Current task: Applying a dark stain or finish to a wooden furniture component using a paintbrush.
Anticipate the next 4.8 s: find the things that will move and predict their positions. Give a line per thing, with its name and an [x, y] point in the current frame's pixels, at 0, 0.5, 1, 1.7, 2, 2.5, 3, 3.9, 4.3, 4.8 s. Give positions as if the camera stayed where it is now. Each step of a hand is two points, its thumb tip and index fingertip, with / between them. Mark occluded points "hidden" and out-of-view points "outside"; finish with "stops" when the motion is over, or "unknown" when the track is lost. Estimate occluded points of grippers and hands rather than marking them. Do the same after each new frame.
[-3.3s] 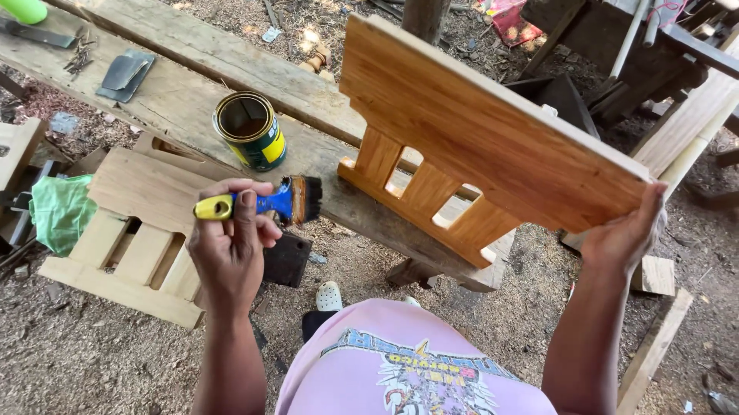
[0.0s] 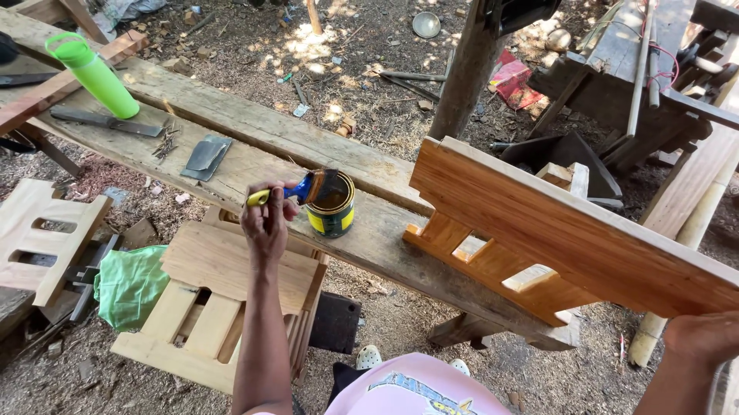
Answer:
blue and yellow paintbrush: [296, 191] [290, 196] [290, 199] [311, 168] [303, 171] [271, 175] [339, 272] [548, 333] [555, 331] [546, 327]
stained wooden panel with slots: hidden hidden [542, 235] [541, 236] [539, 239] [532, 236] [543, 238] [585, 267] stops
left hand: [276, 187]/[280, 187] [265, 201]/[269, 198] [268, 194]/[274, 195] [296, 138]/[300, 149] [276, 139]/[284, 149] [229, 162]/[232, 172] [304, 299]/[320, 289] [549, 362]/[554, 356] [559, 358]/[564, 354] [553, 353]/[555, 348]

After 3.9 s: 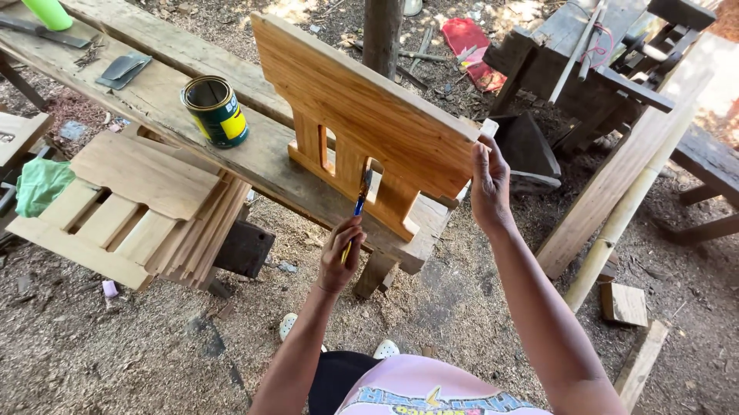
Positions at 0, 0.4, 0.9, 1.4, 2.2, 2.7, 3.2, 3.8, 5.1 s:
blue and yellow paintbrush: [359, 207] [357, 201] [363, 206] [363, 202] [367, 189] [360, 179] [358, 185] [363, 195] [361, 202]
stained wooden panel with slots: [358, 127] [358, 126] [363, 126] [368, 125] [376, 123] [358, 117] [354, 122] [360, 122] [378, 129]
left hand: [360, 235]/[359, 226] [362, 227]/[359, 218] [370, 232]/[365, 223] [362, 220]/[361, 213] [361, 200]/[362, 190] [359, 184]/[359, 177] [352, 184]/[355, 181] [364, 220]/[367, 214] [371, 229]/[369, 221]
right hand: [479, 144]/[465, 137] [477, 146]/[464, 139] [477, 148]/[465, 143] [474, 148]/[465, 140] [479, 148]/[465, 138] [474, 146]/[460, 138] [488, 162]/[483, 151] [483, 160]/[469, 153] [473, 153]/[460, 144]

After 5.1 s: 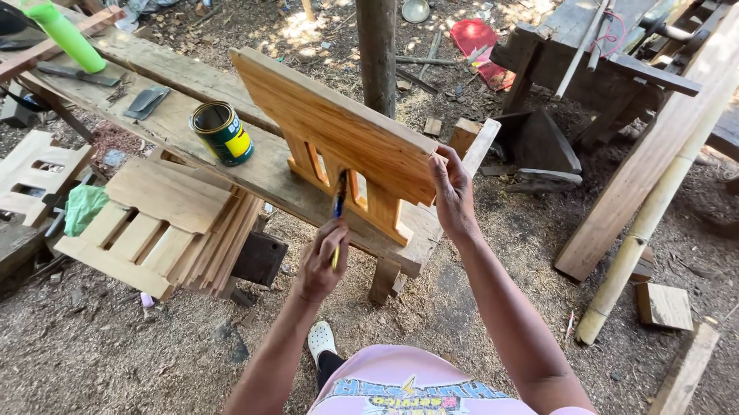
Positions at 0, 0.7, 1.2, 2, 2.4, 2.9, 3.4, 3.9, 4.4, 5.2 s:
blue and yellow paintbrush: [338, 211] [304, 223] [317, 209] [326, 205] [307, 199] [326, 212] [338, 210] [341, 207] [349, 205] [333, 272]
stained wooden panel with slots: [342, 141] [334, 137] [338, 132] [332, 129] [340, 127] [337, 133] [335, 130] [334, 135] [340, 135] [349, 137]
left hand: [350, 238]/[346, 230] [290, 239]/[293, 230] [299, 225]/[308, 220] [299, 217]/[313, 209] [277, 209]/[289, 207] [307, 228]/[317, 220] [345, 237]/[345, 224] [353, 231]/[354, 218] [362, 233]/[360, 220] [330, 288]/[330, 279]
right hand: [435, 158]/[427, 151] [453, 139]/[440, 140] [454, 128]/[440, 118] [442, 128]/[431, 114] [454, 126]/[441, 116] [453, 133]/[443, 125] [456, 132]/[443, 129] [450, 135]/[442, 146] [453, 136]/[441, 138] [459, 141]/[446, 139]

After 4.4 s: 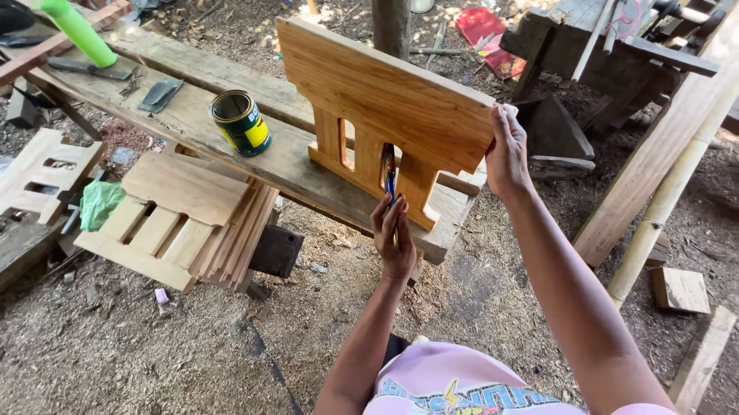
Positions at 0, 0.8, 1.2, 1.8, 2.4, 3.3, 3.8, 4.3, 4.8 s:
blue and yellow paintbrush: [391, 184] [376, 252] [390, 264] [395, 249] [392, 185] [384, 178] [461, 250] [454, 237] [468, 231]
stained wooden panel with slots: [383, 113] [391, 114] [395, 117] [405, 131] [393, 112] [395, 114] [420, 128] [437, 133] [440, 130]
left hand: [404, 212]/[403, 199] [373, 268]/[373, 259] [403, 281]/[404, 270] [399, 257]/[395, 250] [399, 188]/[399, 180] [382, 176]/[382, 174] [465, 270]/[461, 265] [466, 255]/[467, 250] [476, 250]/[478, 246]
right hand: [502, 108]/[487, 112] [507, 113]/[491, 113] [491, 115]/[481, 113] [473, 129]/[460, 112] [492, 127]/[485, 119] [504, 123]/[493, 110] [496, 135]/[477, 104] [486, 141]/[467, 101] [488, 142]/[467, 104]

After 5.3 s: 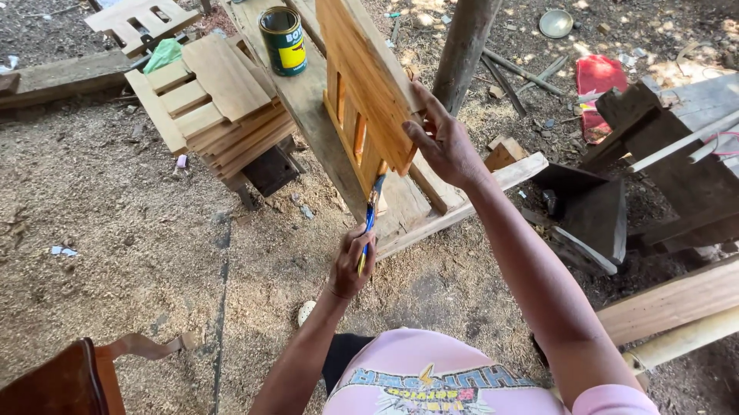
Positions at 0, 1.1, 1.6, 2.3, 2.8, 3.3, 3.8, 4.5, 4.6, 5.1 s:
blue and yellow paintbrush: [371, 216] [383, 219] [378, 216] [369, 208] [375, 194] [375, 192] [375, 197] [381, 200] [383, 206] [389, 221]
stained wooden panel with slots: [367, 90] [366, 98] [368, 100] [377, 88] [380, 86] [374, 91] [382, 84] [383, 88] [384, 88] [377, 90]
left hand: [374, 242]/[372, 236] [390, 242]/[385, 237] [381, 240]/[377, 238] [369, 218]/[369, 216] [379, 205]/[378, 203] [381, 192]/[380, 195] [373, 186]/[373, 187] [383, 215]/[381, 210] [384, 222]/[385, 215] [385, 236]/[392, 229]

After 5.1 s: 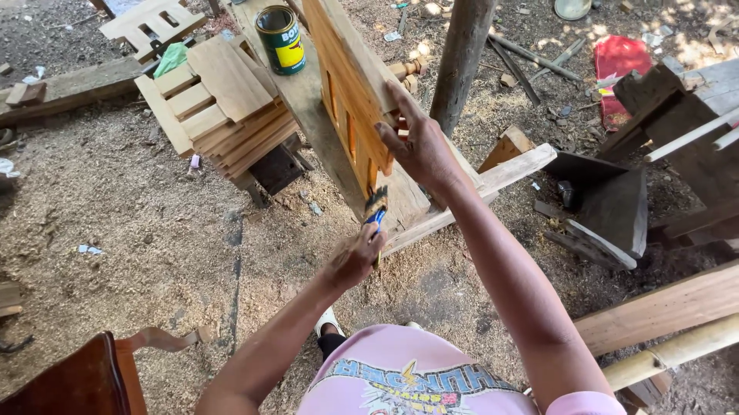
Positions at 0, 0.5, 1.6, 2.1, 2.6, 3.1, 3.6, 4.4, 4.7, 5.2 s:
blue and yellow paintbrush: [376, 220] [365, 213] [135, 210] [157, 159] [186, 166] [188, 228] [187, 281] [158, 80] [165, 90] [136, 164]
stained wooden panel with slots: [351, 90] [350, 90] [362, 93] [327, 89] [312, 74] [332, 83] [346, 91] [288, 83] [284, 89] [308, 100]
left hand: [372, 235]/[379, 229] [367, 241]/[373, 231] [142, 225]/[136, 222] [143, 174]/[142, 170] [166, 177]/[166, 177] [167, 250]/[163, 254] [164, 314]/[164, 318] [124, 84]/[138, 81] [134, 91]/[149, 87] [99, 172]/[114, 168]
right hand: [379, 126]/[393, 83] [397, 123]/[407, 83] [440, 96]/[444, 93] [391, 105]/[399, 81] [367, 102]/[351, 74] [364, 61]/[338, 50] [345, 47]/[315, 34] [323, 125]/[325, 78] [309, 121]/[291, 82] [326, 74]/[286, 58]

